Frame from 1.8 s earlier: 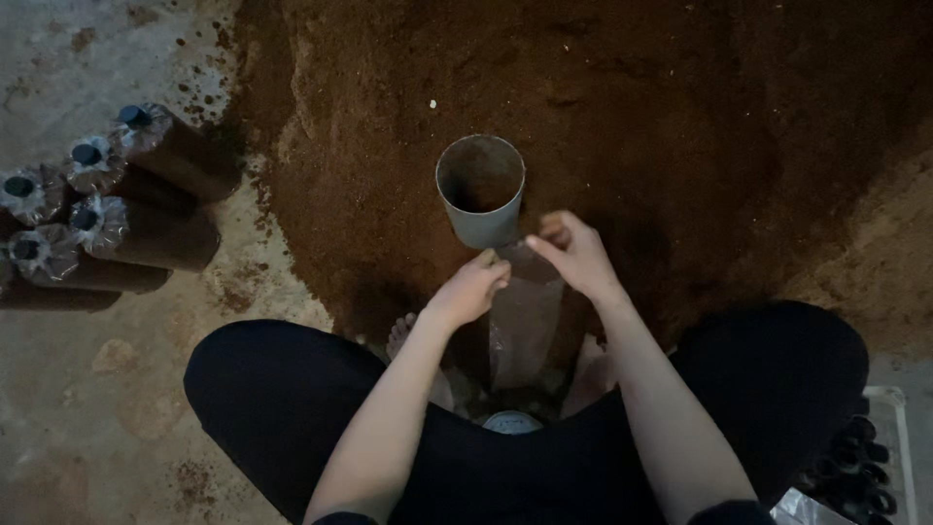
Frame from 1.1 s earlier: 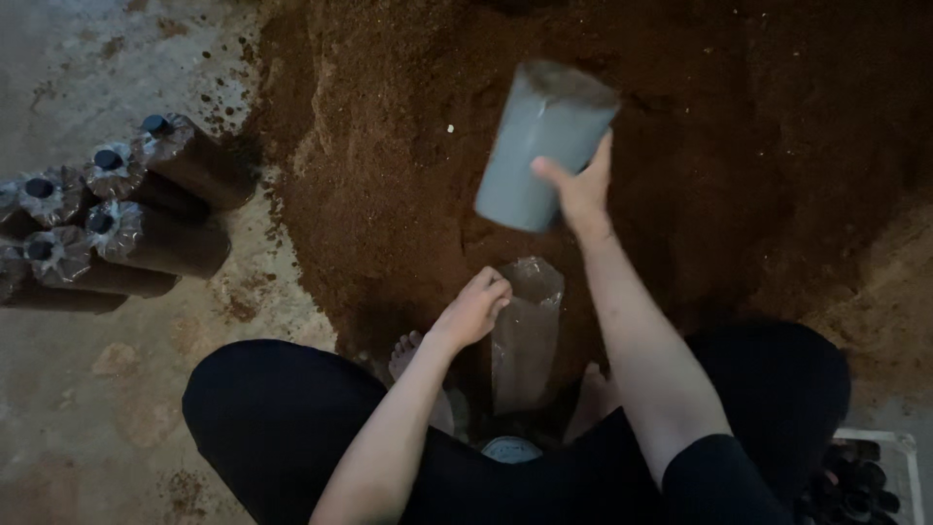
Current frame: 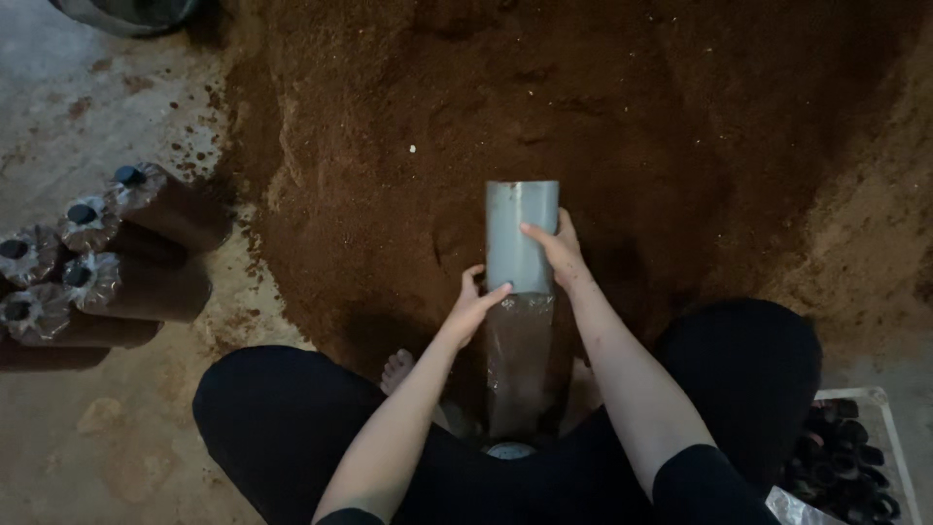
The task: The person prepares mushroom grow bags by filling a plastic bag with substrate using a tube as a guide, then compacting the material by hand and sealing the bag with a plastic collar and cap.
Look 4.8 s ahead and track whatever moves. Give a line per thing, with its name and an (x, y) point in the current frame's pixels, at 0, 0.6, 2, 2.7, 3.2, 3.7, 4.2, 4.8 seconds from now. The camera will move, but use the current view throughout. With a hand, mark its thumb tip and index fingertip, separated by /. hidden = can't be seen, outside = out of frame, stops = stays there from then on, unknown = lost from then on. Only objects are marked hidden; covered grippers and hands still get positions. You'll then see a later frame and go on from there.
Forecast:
gray plastic tube: (520, 238) (514, 240) (517, 226) (533, 229) (535, 208) (536, 205) stops
clear plastic grow bag: (519, 365) (523, 366) (535, 368) (555, 365) (544, 346) (546, 345) (540, 344) (537, 344)
left hand: (514, 285)/(484, 267) (537, 279)/(490, 260) (538, 265)/(498, 253) (541, 254)/(501, 263) (511, 267)/(507, 271) (509, 248)/(507, 257) (510, 243)/(508, 250) (531, 233)/(509, 242)
right hand: (513, 218)/(545, 207) (526, 274)/(551, 254) (541, 289)/(549, 298) (557, 276)/(564, 282) (566, 253)/(566, 257) (567, 247)/(567, 254) stops

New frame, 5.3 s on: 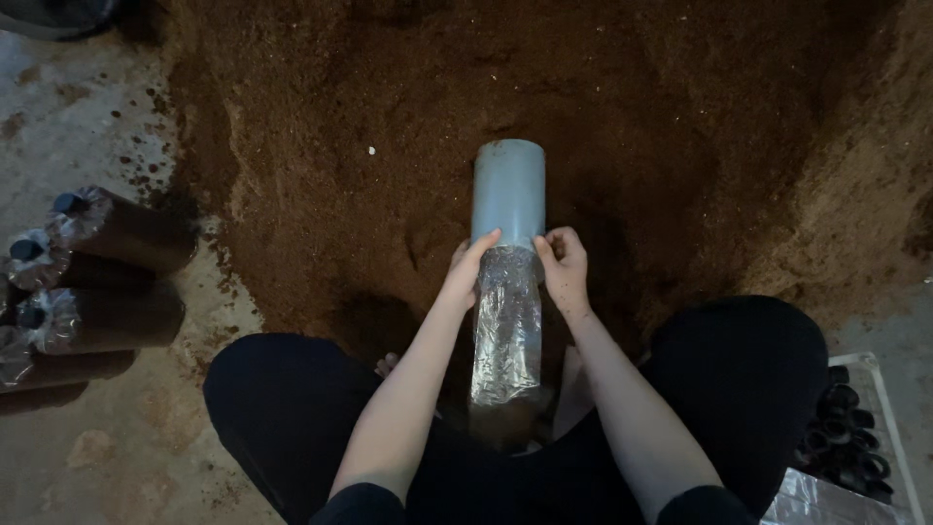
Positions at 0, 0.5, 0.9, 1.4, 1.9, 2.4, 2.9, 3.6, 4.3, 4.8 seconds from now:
gray plastic tube: (509, 194) (509, 193) (510, 192) (514, 194) (522, 221) (513, 217) (511, 234) (508, 246) (513, 250) (491, 236)
clear plastic grow bag: (507, 343) (499, 343) (520, 344) (523, 345) (537, 357) (532, 355) (532, 362) (512, 374) (517, 378) (528, 363)
left hand: (501, 231)/(486, 238) (495, 223)/(495, 236) (500, 218)/(489, 236) (511, 218)/(486, 231) (523, 257)/(502, 253) (514, 265)/(483, 241) (511, 269)/(483, 254) (511, 270)/(480, 251) (519, 268)/(493, 255) (501, 253)/(462, 231)
right hand: (539, 234)/(543, 243) (546, 246)/(547, 255) (552, 234)/(549, 238) (507, 230)/(533, 233) (515, 257)/(543, 241) (509, 255)/(539, 228) (497, 246)/(537, 225) (513, 256)/(541, 237) (506, 294)/(529, 249) (480, 287)/(535, 228)

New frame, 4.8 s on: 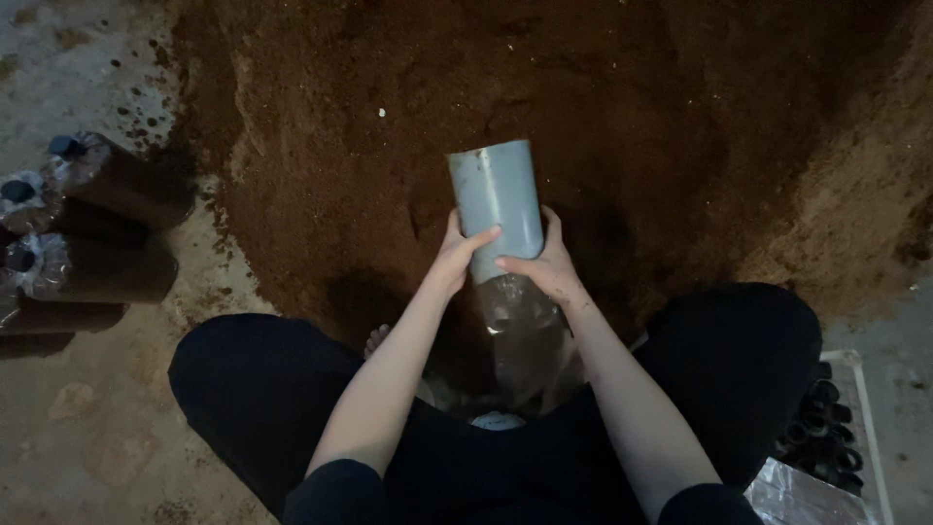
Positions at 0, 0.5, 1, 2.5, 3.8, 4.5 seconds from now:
gray plastic tube: (499, 209) (502, 225) (488, 208) (486, 238) (490, 233) (487, 264)
clear plastic grow bag: (526, 337) (519, 351) (528, 332) (507, 356) (514, 356) (506, 368)
left hand: (508, 225)/(468, 203) (503, 220)/(480, 209) (487, 206)/(456, 202) (490, 239)/(464, 225) (477, 219)/(463, 189) (488, 245)/(448, 238)
right hand: (485, 257)/(542, 205) (499, 275)/(527, 217) (491, 272)/(534, 206) (473, 287)/(508, 232) (513, 285)/(506, 246) (490, 311)/(505, 258)

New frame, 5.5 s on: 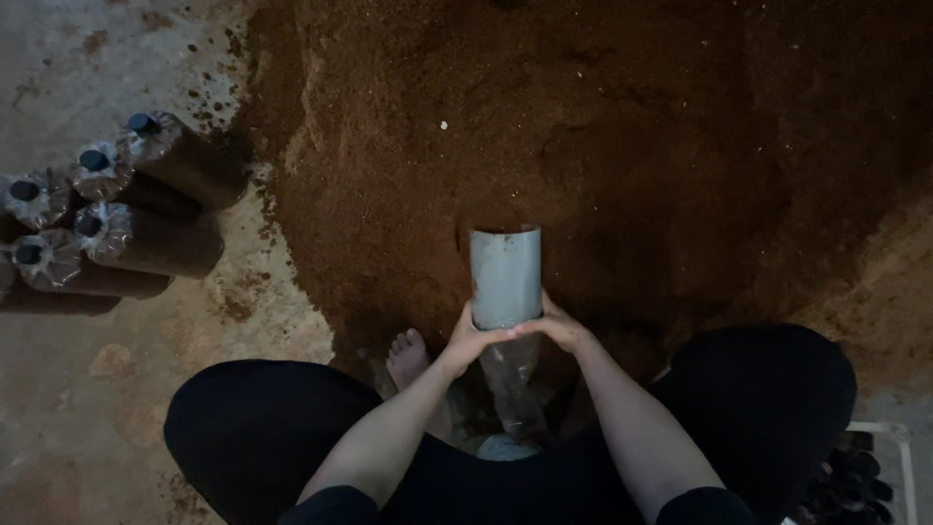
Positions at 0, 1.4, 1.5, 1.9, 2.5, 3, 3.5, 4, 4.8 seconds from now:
gray plastic tube: (506, 279) (511, 171) (511, 172) (511, 178) (522, 203) (527, 223) (520, 257) (521, 235) (541, 170)
clear plastic grow bag: (515, 382) (510, 299) (511, 299) (512, 301) (514, 327) (511, 348) (509, 362) (507, 349) (522, 300)
left hand: (523, 330)/(484, 296) (516, 224)/(482, 198) (517, 224)/(485, 198) (515, 236)/(483, 202) (522, 277)/(492, 213) (529, 292)/(495, 234) (529, 301)/(495, 277) (525, 279)/(492, 255) (542, 215)/(509, 184)
right hand: (505, 329)/(529, 278) (504, 217)/(530, 184) (505, 215)/(530, 182) (498, 227)/(531, 186) (515, 279)/(545, 201) (520, 297)/(546, 227) (520, 307)/(541, 267) (505, 281)/(534, 244) (533, 223)/(559, 182)

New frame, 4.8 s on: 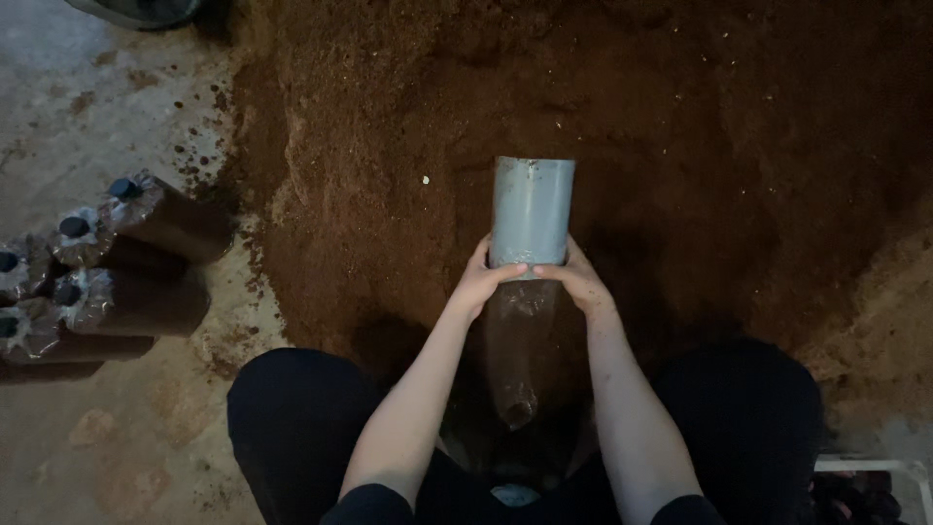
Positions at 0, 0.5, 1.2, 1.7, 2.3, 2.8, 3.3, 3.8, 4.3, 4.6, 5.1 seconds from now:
gray plastic tube: (531, 217) (532, 208) (549, 246) (552, 266) (537, 294) (540, 279) (545, 253) (550, 216) (552, 205) (559, 213) (575, 227)
clear plastic grow bag: (519, 350) (523, 340) (529, 378) (531, 397) (543, 420) (530, 394) (534, 379) (541, 345) (547, 337) (545, 346) (545, 368)
left hand: (534, 266)/(500, 232) (538, 260)/(499, 221) (554, 333)/(513, 255) (566, 356)/(515, 275) (554, 348)/(515, 324) (559, 321)/(510, 302) (557, 299)/(514, 274) (556, 266)/(522, 232) (558, 256)/(522, 223) (559, 270)/(526, 222) (565, 318)/(534, 235)
right hand: (526, 271)/(550, 225) (528, 263)/(553, 215) (542, 326)/(570, 238) (547, 345)/(568, 254) (548, 346)/(559, 297) (537, 315)/(558, 288) (541, 294)/(563, 253) (547, 264)/(572, 219) (547, 254)/(575, 208) (544, 265)/(583, 211) (558, 310)/(594, 225)

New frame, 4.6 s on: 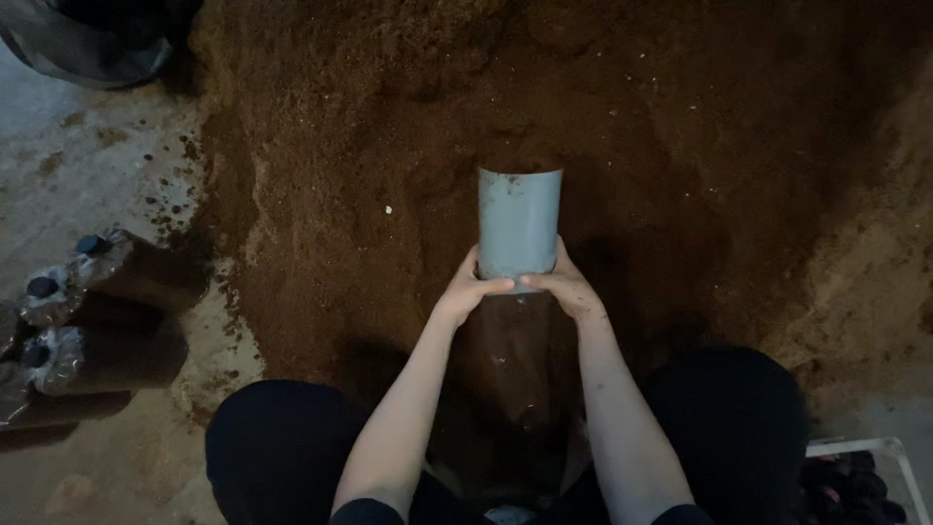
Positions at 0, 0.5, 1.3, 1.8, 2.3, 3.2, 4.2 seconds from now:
gray plastic tube: (519, 230) (534, 242) (494, 274) (448, 278) (443, 245) (446, 225) (480, 258)
clear plastic grow bag: (519, 360) (521, 382) (508, 396) (459, 393) (470, 369) (469, 355) (485, 390)
left hand: (523, 285)/(490, 242) (531, 331)/(496, 254) (520, 326)/(465, 294) (466, 312)/(431, 302) (461, 274)/(436, 270) (463, 264)/(439, 250) (491, 336)/(454, 264)
right hand: (509, 281)/(544, 226) (529, 324)/(555, 238) (503, 312)/(512, 270) (456, 311)/(474, 282) (441, 275)/(466, 244) (447, 267)/(466, 221) (487, 326)/(504, 243)

